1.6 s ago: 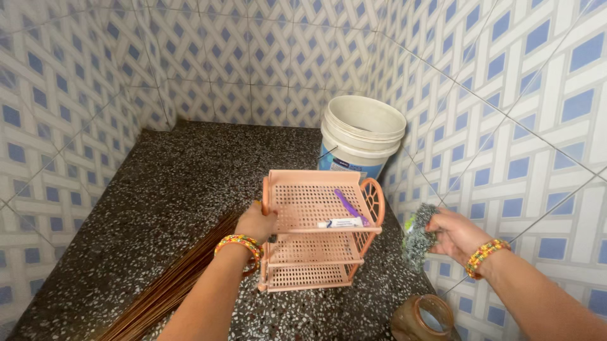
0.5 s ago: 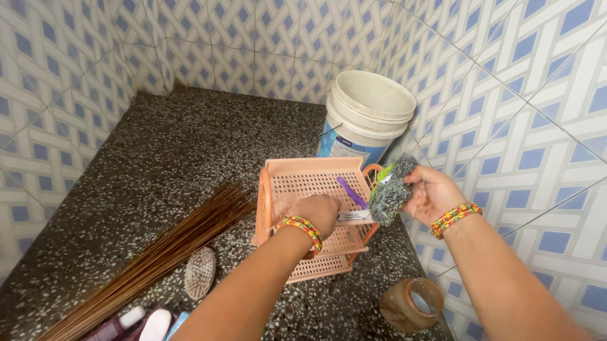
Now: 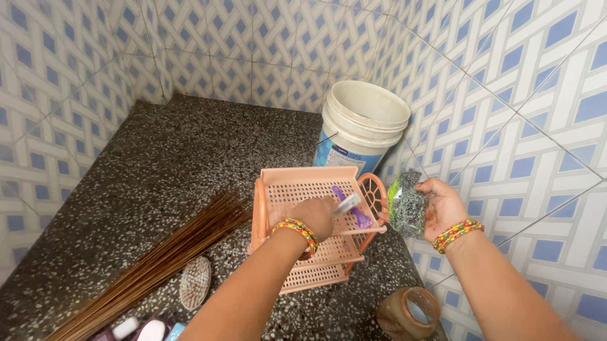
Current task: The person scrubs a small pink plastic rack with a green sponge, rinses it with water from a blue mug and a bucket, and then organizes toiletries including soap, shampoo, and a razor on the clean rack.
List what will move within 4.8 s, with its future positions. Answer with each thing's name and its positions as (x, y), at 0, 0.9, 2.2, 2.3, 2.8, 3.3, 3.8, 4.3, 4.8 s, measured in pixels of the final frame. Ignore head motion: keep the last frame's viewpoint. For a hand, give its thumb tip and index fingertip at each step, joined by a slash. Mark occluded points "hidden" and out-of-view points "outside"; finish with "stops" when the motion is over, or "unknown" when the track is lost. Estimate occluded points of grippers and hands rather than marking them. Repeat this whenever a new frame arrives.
pink plastic three-tier rack: (313, 225) (313, 225) (313, 225) (313, 225) (318, 215) (322, 211) (313, 212) (276, 192) (274, 200)
green and grey scrub sponge: (406, 203) (340, 200) (308, 199) (273, 189) stops
small white tube: (346, 205) (285, 184) (225, 244) stops
purple razor: (353, 208) (318, 195) (205, 244) stops
white bucket with blue label: (360, 131) (360, 131) (360, 131) (360, 131) (360, 131) (360, 131) (362, 128) (368, 134) (374, 159)
left hand: (328, 220)/(327, 210) (300, 201)/(297, 200) (239, 195)/(214, 201) (249, 172)/(234, 182) (278, 190)/(263, 175) (270, 200)/(262, 171) (255, 201)/(246, 183) (220, 190)/(217, 171) (224, 183)/(217, 170)
right hand: (418, 187)/(407, 187) (332, 211)/(339, 191) (311, 206)/(306, 189) (317, 195)/(312, 181) (375, 160)/(374, 156) (362, 142)/(364, 120) (372, 137)/(369, 133) (371, 148)/(370, 143) (380, 183)/(378, 177)

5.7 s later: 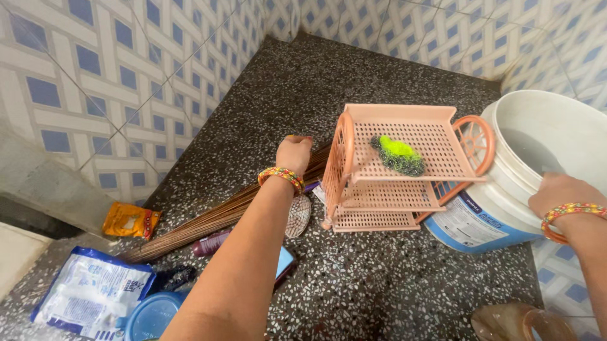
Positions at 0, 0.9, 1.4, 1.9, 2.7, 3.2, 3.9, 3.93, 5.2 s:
white bucket with blue label: (526, 175) (549, 177) stops
blue plastic mug: (154, 318) (154, 318) (154, 318) (166, 285) (520, 106) outside (511, 162) (511, 162) (397, 98)
left hand: (311, 136)/(310, 139) (195, 231)/(180, 227) (214, 328)/(192, 268) (191, 276)/(164, 219) (461, 137)/(404, 81) (398, 206)/(400, 161) (393, 215)/(404, 170) (392, 215)/(404, 170) (398, 121)/(369, 101)

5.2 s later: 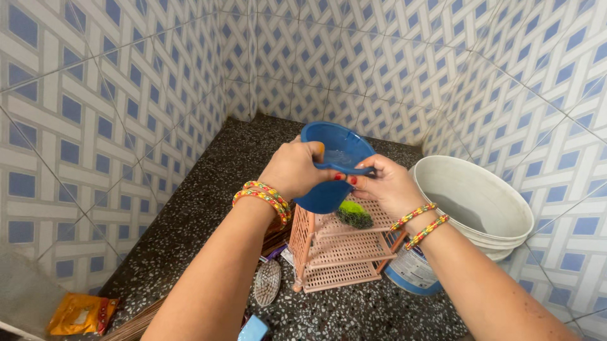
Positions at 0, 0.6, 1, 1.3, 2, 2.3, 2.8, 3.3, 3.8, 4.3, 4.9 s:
pink plastic three-tier rack: (346, 242) (346, 242) (346, 242) (346, 242) (346, 242) (346, 242) (346, 242) (343, 225) stops
green and grey scrub sponge: (353, 213) (351, 196) (355, 195) (335, 199) (344, 189) (343, 188) (342, 186) (322, 224) (341, 193) (373, 186) (380, 198)
blue plastic mug: (332, 166) (297, 163) (269, 151) (238, 176) (206, 210) (189, 235) (176, 252) stops
left hand: (337, 181)/(315, 167) (308, 188)/(309, 184) (280, 158)/(260, 156) (250, 181)/(231, 180) (217, 212)/(203, 215) (199, 245)/(187, 239) (182, 273)/(168, 258) (319, 197)/(298, 187) (318, 203)/(299, 182) (318, 207)/(301, 182) (317, 202)/(298, 179)
right hand: (356, 183)/(358, 167) (336, 214)/(349, 195) (356, 211)/(346, 198) (345, 214)/(334, 204) (349, 199)/(346, 179) (350, 201)/(347, 181) (349, 198)/(346, 178) (332, 231)/(318, 216) (347, 210)/(339, 194) (373, 190)/(376, 182) (375, 209)/(377, 195)

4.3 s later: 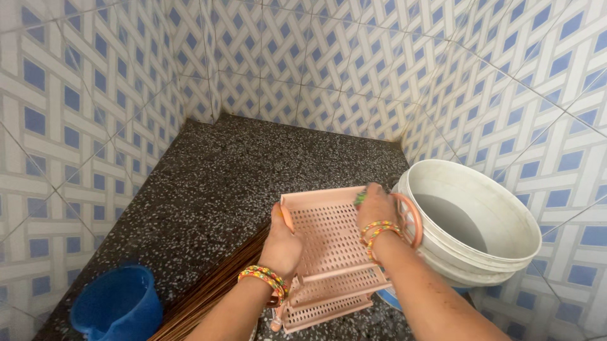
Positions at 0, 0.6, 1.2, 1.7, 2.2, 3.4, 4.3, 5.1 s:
green and grey scrub sponge: (362, 198) (372, 215) (383, 219) (330, 285) (353, 269) (339, 271) hidden (322, 274)
left hand: (299, 235)/(276, 203) (297, 229)/(272, 200) (305, 244)/(277, 205) (291, 235)/(282, 214) (293, 232)/(281, 212) (292, 242)/(280, 221) stops
right hand: (362, 203)/(366, 193) (368, 228)/(368, 210) (382, 235)/(386, 209) (339, 303)/(333, 275) (295, 271)/(296, 260) (335, 273)/(334, 259) (296, 263)/(297, 261) (335, 280)/(326, 272)

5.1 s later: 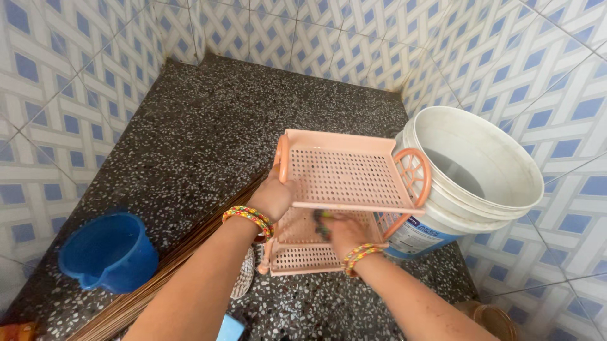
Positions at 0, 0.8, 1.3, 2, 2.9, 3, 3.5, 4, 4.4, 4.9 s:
green and grey scrub sponge: (322, 224) (362, 222) hidden hidden hidden hidden hidden hidden (293, 229) (308, 228)
right hand: (335, 230)/(326, 222) (363, 230)/(360, 213) (295, 215)/(294, 214) (295, 232)/(294, 232) (331, 224)/(329, 219) (350, 227)/(349, 223) (306, 200)/(307, 200) (317, 195)/(320, 193) (312, 232)/(295, 229) (321, 234)/(308, 223)

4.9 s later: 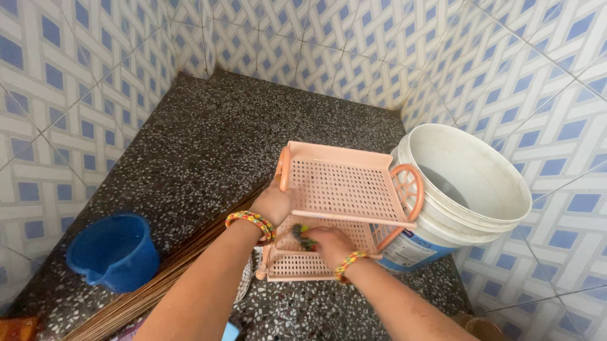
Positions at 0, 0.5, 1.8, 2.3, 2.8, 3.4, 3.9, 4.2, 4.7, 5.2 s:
pink plastic three-tier rack: (337, 208) (335, 208) (332, 205) (331, 205) (331, 209) (332, 210) (330, 209) (329, 200) stops
green and grey scrub sponge: (303, 237) (354, 231) (317, 195) (330, 193) (391, 207) (311, 205) (377, 207) (381, 196) (309, 224) (348, 255)
left hand: (289, 189)/(281, 183) (291, 189)/(281, 176) (294, 182)/(284, 180) (291, 182)/(283, 178) (293, 187)/(285, 179) (295, 187)/(284, 181) (295, 188)/(276, 175) (291, 203)/(274, 181) (288, 198)/(273, 198) (288, 203)/(271, 205)
right hand: (316, 244)/(304, 233) (361, 242)/(351, 228) (322, 216)/(321, 190) (332, 212)/(333, 188) (389, 214)/(393, 190) (321, 220)/(317, 195) (382, 211)/(380, 187) (379, 202)/(389, 177) (318, 244)/(312, 220) (348, 266)/(355, 242)

